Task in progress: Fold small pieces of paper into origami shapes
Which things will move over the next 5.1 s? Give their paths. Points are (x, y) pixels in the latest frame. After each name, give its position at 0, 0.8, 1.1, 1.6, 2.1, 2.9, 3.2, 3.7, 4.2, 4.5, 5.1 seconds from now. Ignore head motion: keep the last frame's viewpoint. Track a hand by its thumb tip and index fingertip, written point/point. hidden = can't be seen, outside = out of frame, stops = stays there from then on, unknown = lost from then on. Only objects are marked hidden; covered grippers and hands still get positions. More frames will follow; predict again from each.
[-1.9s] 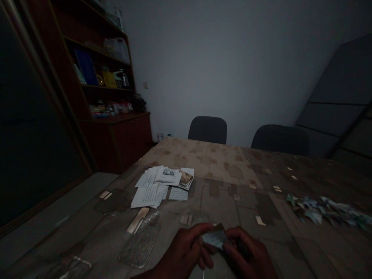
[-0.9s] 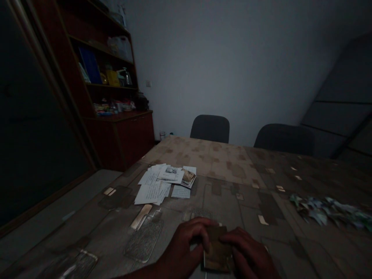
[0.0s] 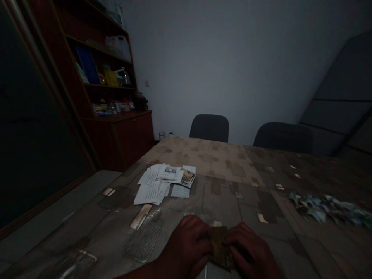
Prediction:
small printed origami paper: (219, 246) (218, 244) (219, 243) (216, 242) (216, 241) (216, 241) (216, 240) (217, 240) (219, 240) (217, 242) (216, 239)
left hand: (210, 252)/(214, 254) (209, 254)/(212, 258) (209, 254)/(210, 259) (208, 253)/(212, 254) (206, 251)/(211, 250) (205, 250)/(208, 250) (205, 243)/(211, 234) (207, 244)/(209, 247) (203, 243)/(211, 250) (205, 249)/(211, 253) (208, 244)/(206, 242)
right hand: (233, 244)/(225, 248) (234, 252)/(223, 246) (233, 248)/(225, 249) (226, 256)/(222, 257) (226, 254)/(224, 258) (226, 251)/(227, 258) (222, 241)/(229, 252) (228, 243)/(227, 250) (235, 251)/(230, 253) (229, 251)/(226, 256) (223, 239)/(227, 244)

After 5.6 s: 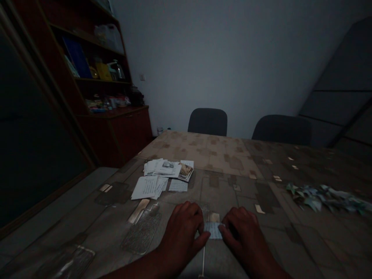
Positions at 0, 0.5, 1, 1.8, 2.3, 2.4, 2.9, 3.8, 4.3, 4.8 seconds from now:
small printed origami paper: (213, 230) (213, 231) (213, 231) (216, 231) (213, 230) (213, 231) (211, 230) (214, 231) (216, 244) (212, 234)
left hand: (205, 236)/(203, 235) (204, 235)/(203, 232) (207, 234)/(206, 227) (210, 245)/(217, 238) (207, 243)/(205, 245) (205, 242)/(204, 246) (206, 247)/(201, 247) (206, 231)/(204, 238) (208, 241)/(209, 248) (201, 233)/(204, 242)
right hand: (222, 226)/(225, 232) (222, 227)/(226, 231) (223, 226)/(225, 229) (230, 227)/(223, 226) (221, 239)/(224, 246) (224, 236)/(227, 248) (217, 243)/(217, 249) (227, 238)/(218, 237) (229, 237)/(225, 248) (228, 228)/(226, 228)

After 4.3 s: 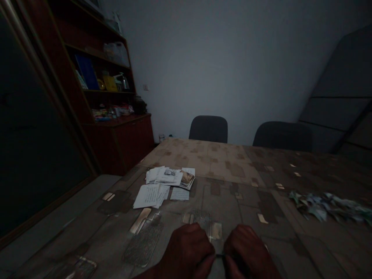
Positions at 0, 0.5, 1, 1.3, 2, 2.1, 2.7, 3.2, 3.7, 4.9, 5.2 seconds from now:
small printed origami paper: (219, 256) (215, 245) (212, 261) (218, 250) (228, 237) (229, 237) (220, 254) (220, 254) (216, 241) (214, 234) (215, 234)
left hand: (211, 253)/(212, 261) (203, 245)/(207, 254) (205, 258)/(211, 261) (202, 248)/(209, 255) (216, 257)/(211, 261) (215, 258)/(214, 262) (214, 260)/(212, 258) (210, 253)/(211, 250) (207, 241)/(203, 236) (203, 234)/(204, 230) (205, 238)/(207, 239)
right hand: (232, 249)/(228, 260) (231, 239)/(229, 239) (223, 255)/(227, 265) (230, 242)/(233, 256) (230, 237)/(230, 242) (229, 236)/(232, 242) (223, 246)/(225, 247) (227, 245)/(221, 247) (227, 241)/(223, 242) (230, 246)/(223, 245) (230, 246)/(224, 248)

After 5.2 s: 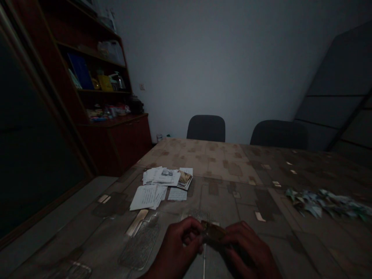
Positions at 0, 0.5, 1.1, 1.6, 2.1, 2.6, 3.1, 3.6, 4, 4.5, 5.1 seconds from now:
small printed origami paper: (213, 234) (213, 236) (215, 237) (222, 256) (226, 263) (222, 251) (223, 231) (221, 234) (218, 233) (221, 243) (213, 252)
left hand: (203, 238)/(205, 239) (202, 246)/(207, 244) (201, 245)/(203, 244) (202, 248)/(212, 260) (205, 255)/(215, 264) (208, 254)/(208, 257) (207, 242)/(202, 244) (210, 240)/(206, 222) (209, 242)/(205, 226) (203, 243)/(204, 241) (200, 238)/(205, 244)
right hand: (228, 245)/(222, 247) (227, 245)/(222, 247) (228, 247)/(224, 240) (234, 256)/(229, 251) (233, 270)/(223, 254) (219, 255)/(221, 260) (226, 237)/(228, 253) (223, 243)/(219, 255) (222, 242)/(220, 256) (225, 243)/(217, 230) (226, 244)/(222, 239)

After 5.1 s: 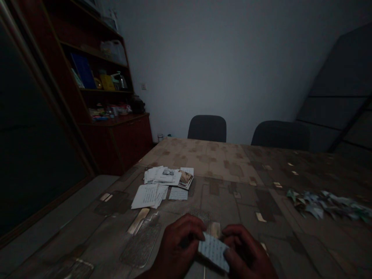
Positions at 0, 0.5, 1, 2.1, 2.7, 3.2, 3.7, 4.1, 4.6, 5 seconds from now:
small printed origami paper: (214, 251) (217, 246) (217, 248) (216, 233) (217, 234) (217, 236) (215, 239) (216, 237) (214, 243) (216, 242)
left hand: (201, 238)/(206, 243) (204, 228)/(207, 228) (202, 243)/(211, 237) (206, 238)/(201, 222) (207, 238)/(201, 228) (209, 239)/(206, 239) (205, 245)/(210, 250) (210, 244)/(213, 248) (201, 247)/(208, 246) (204, 247)/(206, 244)
right hand: (226, 244)/(223, 239) (227, 246)/(227, 243) (226, 244)/(225, 240) (225, 239)/(225, 252) (225, 239)/(227, 253) (226, 239)/(227, 253) (226, 242)/(227, 251) (229, 238)/(226, 240) (230, 243)/(228, 247) (230, 243)/(227, 243)

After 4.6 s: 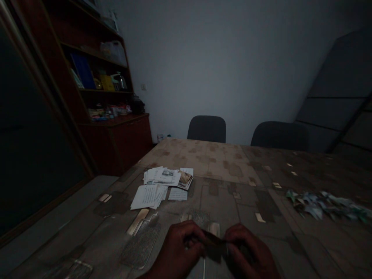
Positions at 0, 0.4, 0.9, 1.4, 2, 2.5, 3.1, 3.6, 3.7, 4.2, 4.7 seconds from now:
small printed origami paper: (214, 244) (215, 243) (213, 244) (212, 249) (212, 251) (211, 253) (212, 254) (214, 252) (214, 252) (213, 251) (211, 247)
left hand: (201, 248)/(208, 247) (204, 248)/(206, 245) (200, 249)/(210, 251) (199, 248)/(207, 244) (202, 252)/(212, 241) (203, 255)/(214, 225) (200, 259)/(215, 228) (208, 272)/(216, 226) (208, 269)/(216, 226) (207, 262)/(215, 223) (209, 260)/(215, 240)
right hand: (229, 243)/(227, 248) (230, 243)/(226, 244) (226, 249)/(222, 254) (223, 253)/(219, 257) (221, 257)/(216, 260) (219, 257)/(216, 256) (220, 260)/(214, 247) (220, 255)/(215, 244) (220, 256)/(215, 243) (220, 257)/(214, 248) (220, 255)/(215, 244)

